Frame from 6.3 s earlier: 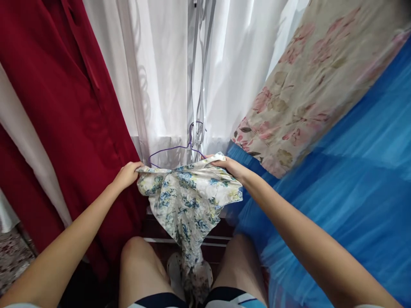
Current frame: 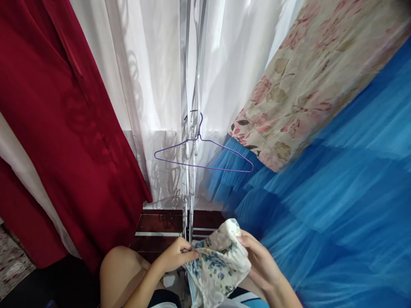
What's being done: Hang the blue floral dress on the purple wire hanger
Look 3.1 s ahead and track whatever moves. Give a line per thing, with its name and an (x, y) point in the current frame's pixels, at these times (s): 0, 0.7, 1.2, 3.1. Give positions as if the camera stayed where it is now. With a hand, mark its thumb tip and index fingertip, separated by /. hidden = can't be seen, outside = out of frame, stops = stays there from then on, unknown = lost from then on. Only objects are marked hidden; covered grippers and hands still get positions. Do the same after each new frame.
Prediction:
blue floral dress: (217, 265) (185, 228) (192, 206) (196, 210)
purple wire hanger: (202, 151) (202, 151) (202, 151) (199, 143)
left hand: (200, 258)/(190, 267) (148, 189)/(149, 187) (163, 157)/(164, 162) (137, 170)/(149, 162)
right hand: (236, 240)/(230, 236) (207, 217)/(210, 230) (225, 186)/(224, 185) unknown

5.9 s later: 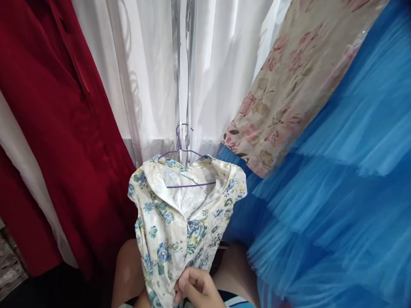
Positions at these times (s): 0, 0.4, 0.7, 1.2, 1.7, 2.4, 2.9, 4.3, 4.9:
blue floral dress: (183, 229) (179, 225) (181, 223) (174, 220) (176, 222) (176, 224) (177, 238) (175, 206) (184, 284)
right hand: (184, 276)/(181, 290) (192, 231)/(192, 234) (189, 221)/(191, 232) (189, 240)/(193, 251) (187, 246)/(192, 258) (185, 166)/(189, 172) (182, 177)/(186, 181) (182, 207)/(188, 213) (189, 253)/(187, 241)

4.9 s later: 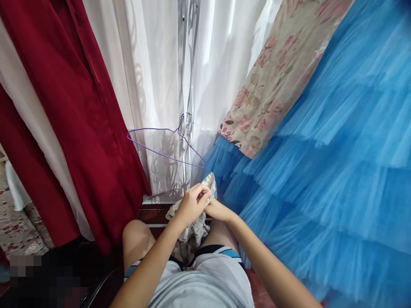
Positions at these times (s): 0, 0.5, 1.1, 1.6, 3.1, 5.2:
blue floral dress: (193, 227) (214, 225) (193, 186) (185, 190) (178, 188) (183, 183)
purple wire hanger: (173, 144) (173, 144) (173, 144) (173, 144) (179, 139) (178, 127)
left hand: (207, 193)/(208, 194) (204, 221)/(203, 227) (165, 171)/(163, 174) (146, 170)/(146, 173) (139, 150)/(143, 150) (143, 149)/(143, 148)

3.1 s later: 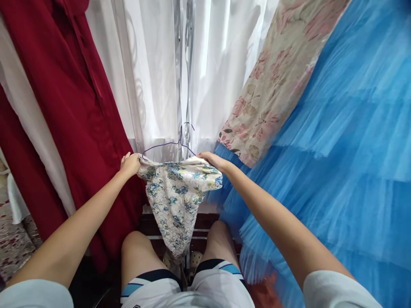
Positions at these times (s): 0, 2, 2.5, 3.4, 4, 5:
blue floral dress: (177, 198) (181, 194) (138, 246) (184, 201) (187, 200) (194, 190)
purple wire hanger: (177, 150) (176, 138) (182, 142) (191, 149) stops
right hand: (197, 156)/(196, 161) (225, 144)/(222, 145) (184, 226)/(181, 188) (215, 169)/(215, 150) (190, 217)/(195, 226) (193, 200)/(188, 209)

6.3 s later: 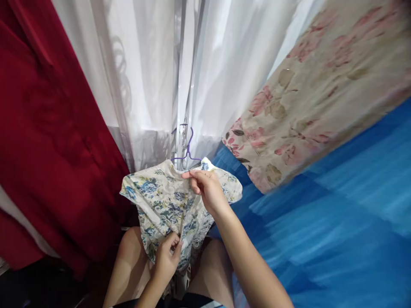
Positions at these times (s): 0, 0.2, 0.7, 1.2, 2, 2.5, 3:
blue floral dress: (177, 210) (183, 210) (174, 224) (165, 244) (194, 231) outside outside
left hand: (181, 242)/(178, 251) (185, 249)/(182, 256) (166, 206)/(169, 195) (165, 173)/(169, 172) (171, 228)/(175, 224) (205, 303)/(210, 305) (167, 301)/(162, 299)
right hand: (193, 171)/(184, 178) (192, 178)/(183, 185) (186, 190)/(176, 195) (180, 202)/(176, 210) (215, 237)/(214, 242) (206, 287)/(185, 277) outside/(217, 305)

